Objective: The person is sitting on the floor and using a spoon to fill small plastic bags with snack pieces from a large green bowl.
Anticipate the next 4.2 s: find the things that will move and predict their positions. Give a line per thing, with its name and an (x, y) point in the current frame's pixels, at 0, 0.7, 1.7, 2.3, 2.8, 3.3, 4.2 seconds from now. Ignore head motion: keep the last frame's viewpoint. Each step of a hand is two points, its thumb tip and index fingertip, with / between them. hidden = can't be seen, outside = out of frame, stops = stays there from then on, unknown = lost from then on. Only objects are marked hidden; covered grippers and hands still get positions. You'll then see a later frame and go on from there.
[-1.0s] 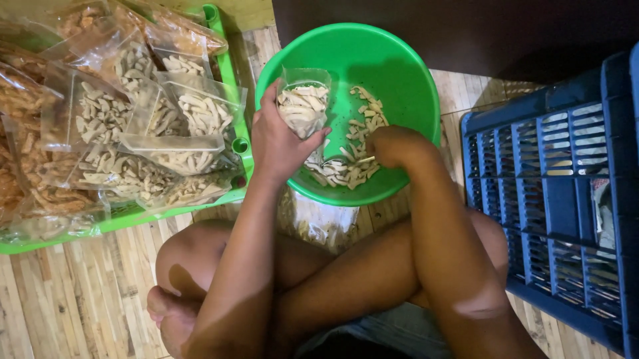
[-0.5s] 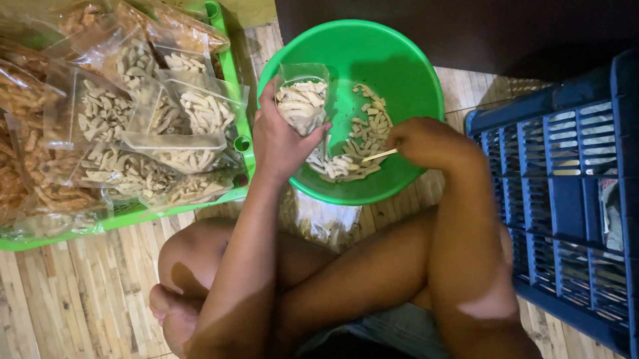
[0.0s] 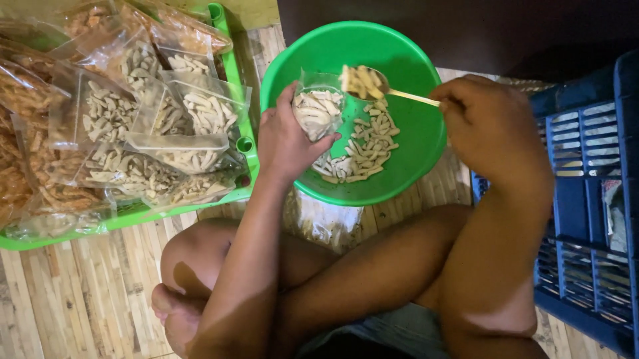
clear plastic bag of pale snack sticks: (318, 112) (317, 110) (357, 111) (362, 195) (353, 206) (352, 195) (351, 193)
left hand: (339, 136)/(292, 84) (335, 139)/(290, 83) (389, 160)/(315, 81) (370, 211)/(351, 163) (362, 236)/(336, 176) (354, 209)/(326, 166) (350, 168)/(341, 160)
right hand: (446, 103)/(431, 98) (437, 116)/(425, 111) (326, 155)/(356, 88) (350, 208)/(363, 157) (347, 211)/(363, 161) (353, 193)/(361, 159) (356, 164)/(361, 153)

